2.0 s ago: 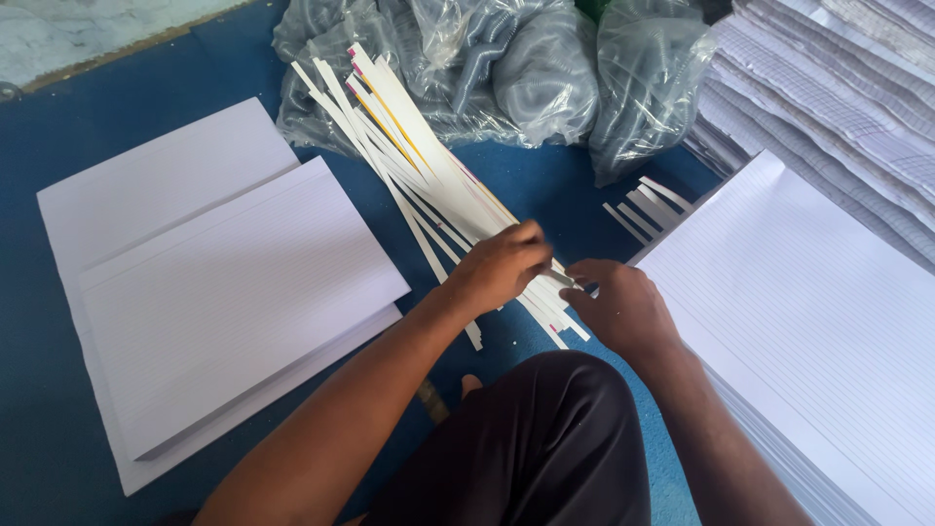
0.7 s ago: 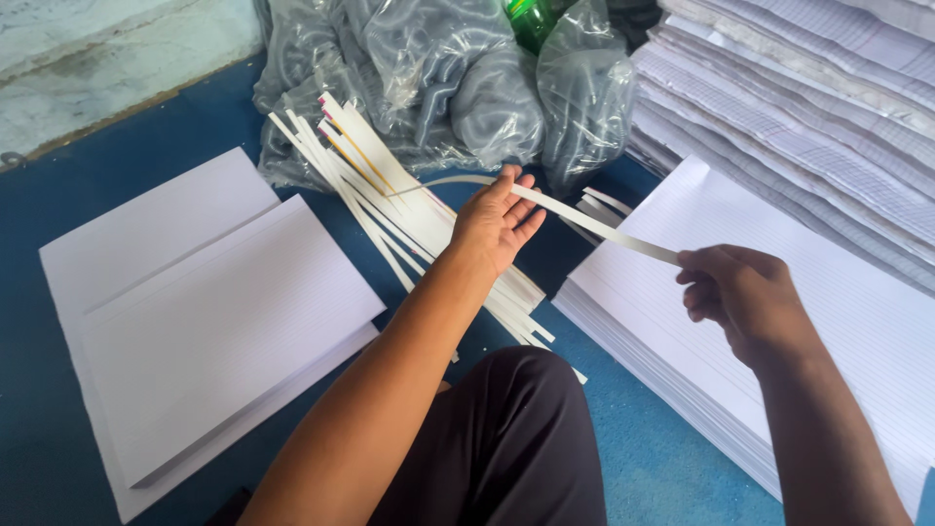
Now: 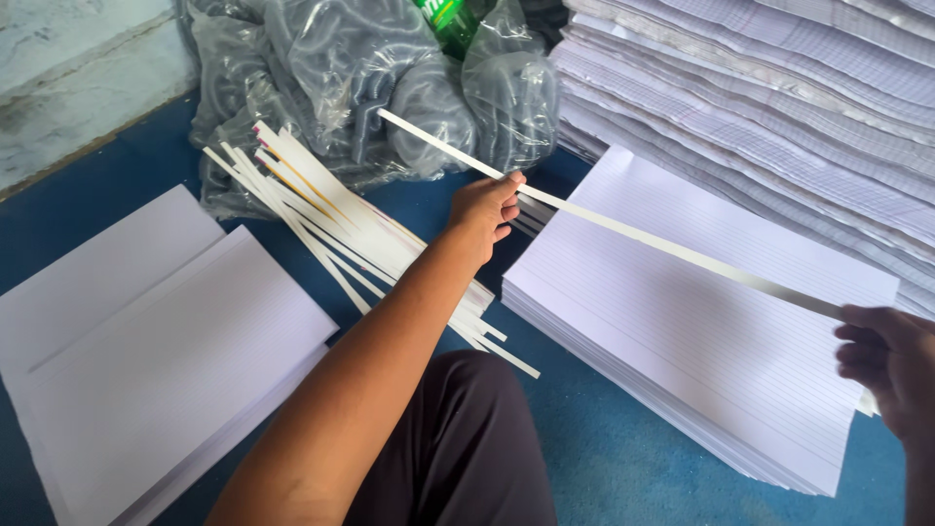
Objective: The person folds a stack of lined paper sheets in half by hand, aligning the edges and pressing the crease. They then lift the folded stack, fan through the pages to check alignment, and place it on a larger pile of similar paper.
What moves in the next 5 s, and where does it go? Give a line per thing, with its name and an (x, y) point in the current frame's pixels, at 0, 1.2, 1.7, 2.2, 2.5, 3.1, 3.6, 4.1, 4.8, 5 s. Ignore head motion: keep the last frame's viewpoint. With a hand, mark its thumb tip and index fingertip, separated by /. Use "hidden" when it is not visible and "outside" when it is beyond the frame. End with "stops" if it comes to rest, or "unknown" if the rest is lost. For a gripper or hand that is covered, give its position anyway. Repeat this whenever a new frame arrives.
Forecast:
long white paper strip: (614, 225) (711, 300) (571, 178) stops
sheaf of lined paper sheets: (178, 373) (178, 373) (178, 373) (178, 373) (178, 373) (178, 373) (178, 373) (185, 342) stops
left hand: (520, 176)/(521, 184) (560, 192)/(553, 199) (507, 189)/(498, 197) (378, 189)/(377, 196) (321, 239)/(320, 246) (321, 338)/(314, 308) (316, 328)/(313, 302) (302, 324)/(300, 309) (297, 317)/(298, 309) (297, 317)/(297, 312)
right hand: (855, 316)/(847, 326) outside unknown

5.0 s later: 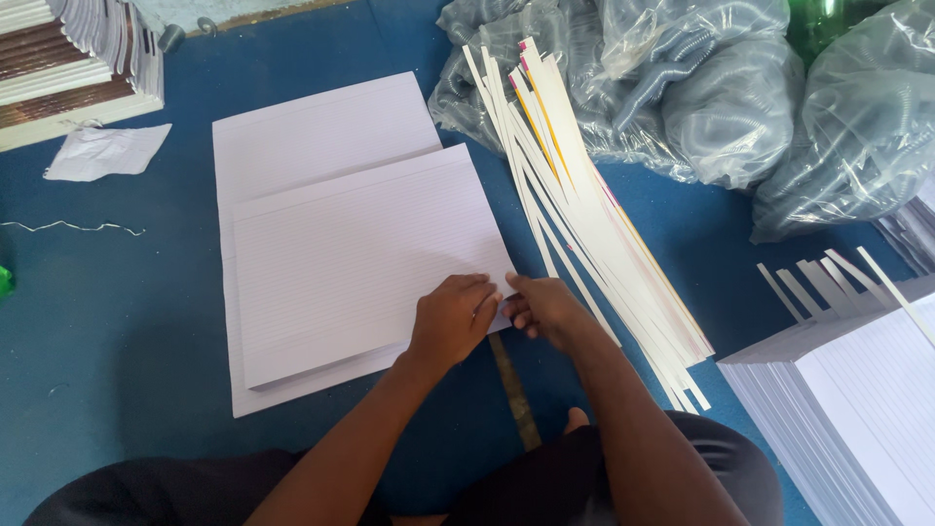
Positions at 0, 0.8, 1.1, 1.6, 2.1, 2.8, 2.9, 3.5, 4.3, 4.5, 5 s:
left hand: (493, 295)/(493, 286) (474, 238)/(484, 237) (470, 231)/(484, 236) (467, 228)/(481, 234) (465, 232)/(480, 236) (413, 211)/(450, 219) (408, 204)/(444, 213) (378, 196)/(414, 200) (425, 195)/(419, 194) (430, 197)/(420, 194) (431, 207)/(396, 183)
right hand: (512, 272)/(507, 304) (515, 287)/(521, 299) (506, 280)/(521, 294) (500, 274)/(507, 292) (517, 285)/(524, 309) (488, 321)/(492, 320) (493, 322)/(494, 322) (485, 328)/(496, 330) (489, 327)/(493, 327) stops

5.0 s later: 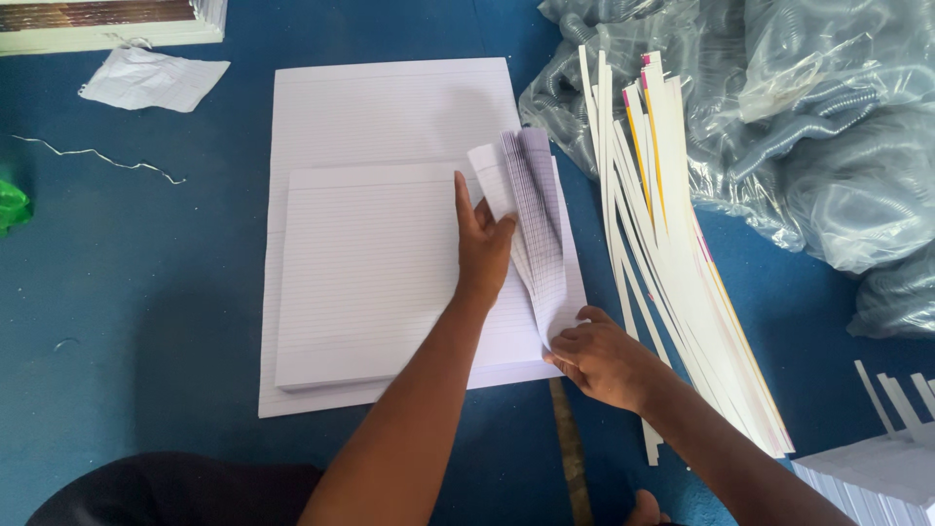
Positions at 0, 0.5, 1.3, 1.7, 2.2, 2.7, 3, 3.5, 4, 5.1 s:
left hand: (510, 216)/(471, 179) (524, 209)/(515, 200) (513, 222)/(501, 187) (534, 216)/(518, 200) (528, 215)/(522, 199) (522, 214)/(516, 192) (538, 216)/(515, 195) (529, 218)/(514, 192) (536, 218)/(521, 200) (531, 223)/(527, 205)

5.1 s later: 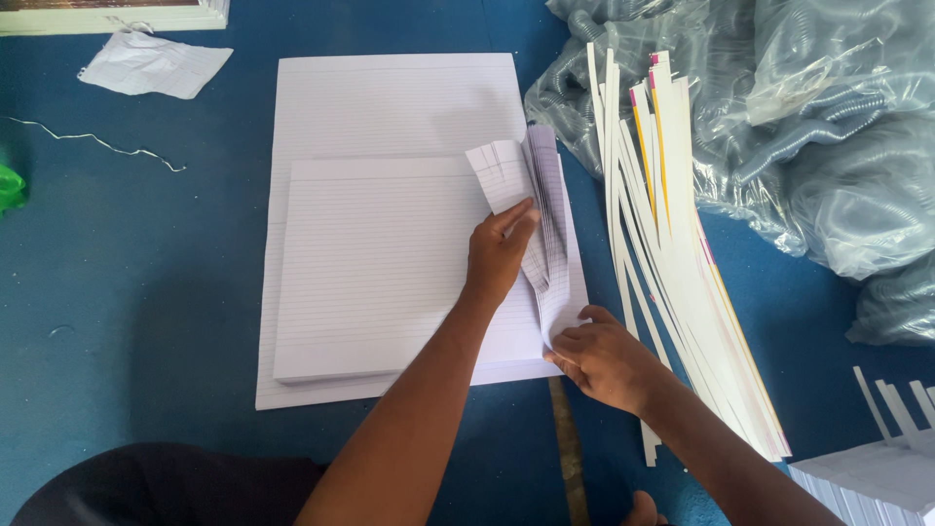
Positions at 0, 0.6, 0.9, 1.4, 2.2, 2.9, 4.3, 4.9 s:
left hand: (536, 222)/(531, 203) (541, 221)/(529, 198) (529, 224)/(529, 191) (548, 222)/(531, 201) (543, 222)/(535, 207) (539, 224)/(530, 199) (545, 227)/(530, 197) (561, 226)/(538, 207)

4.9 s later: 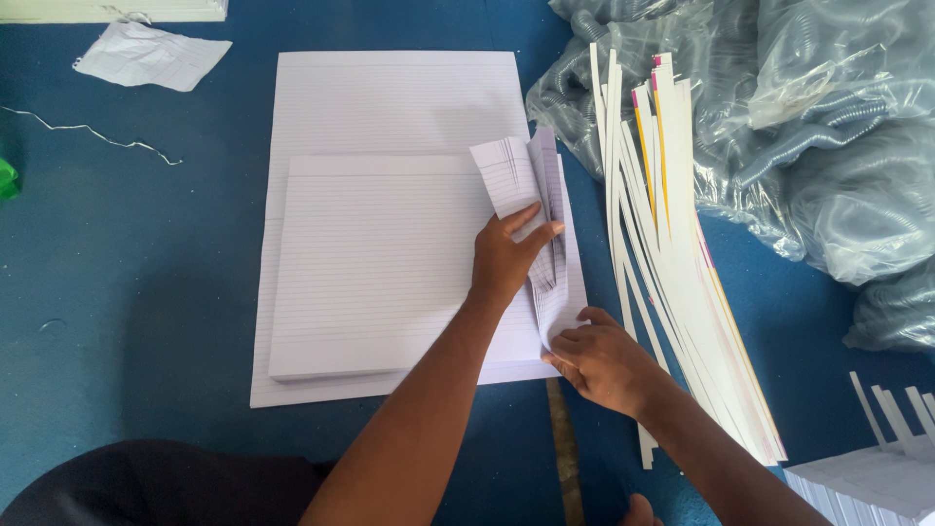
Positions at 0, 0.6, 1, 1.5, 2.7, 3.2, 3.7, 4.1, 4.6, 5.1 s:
left hand: (561, 227)/(539, 207) (550, 228)/(537, 205) (538, 226)/(541, 203) (557, 229)/(539, 208) (559, 230)/(542, 207) (538, 230)/(544, 201) (562, 230)/(541, 206) (551, 231)/(540, 201) (561, 233)/(544, 211) (564, 235)/(545, 210)

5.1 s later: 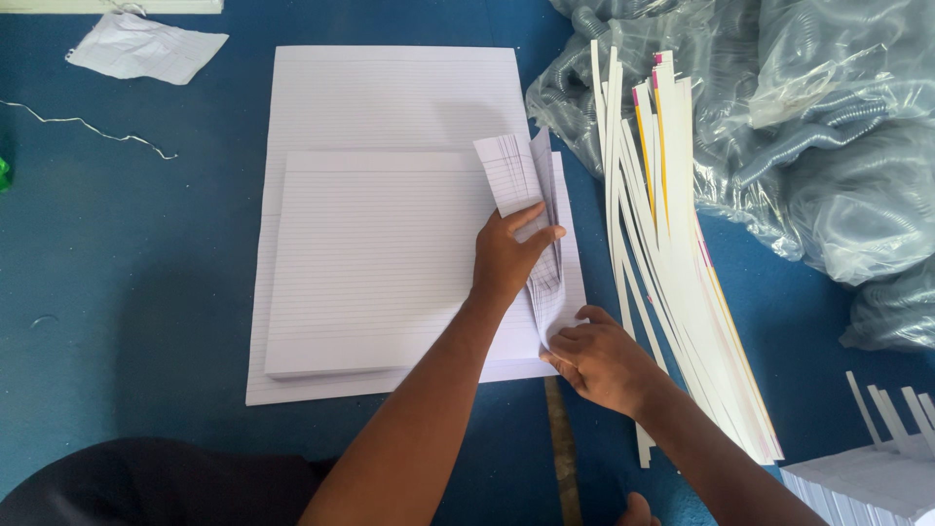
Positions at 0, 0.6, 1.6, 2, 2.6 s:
sheaf of lined paper sheets: (416, 256) (418, 257) (416, 262) (407, 266) (397, 249)
left hand: (562, 232)/(543, 207) (550, 230)/(535, 193) (402, 215)/(422, 188) (385, 200)/(390, 169) (552, 245)/(570, 238)
right hand: (551, 357)/(554, 359) (552, 360)/(555, 358) (465, 355)/(484, 305) (426, 373)/(438, 312) (431, 373)/(438, 318)

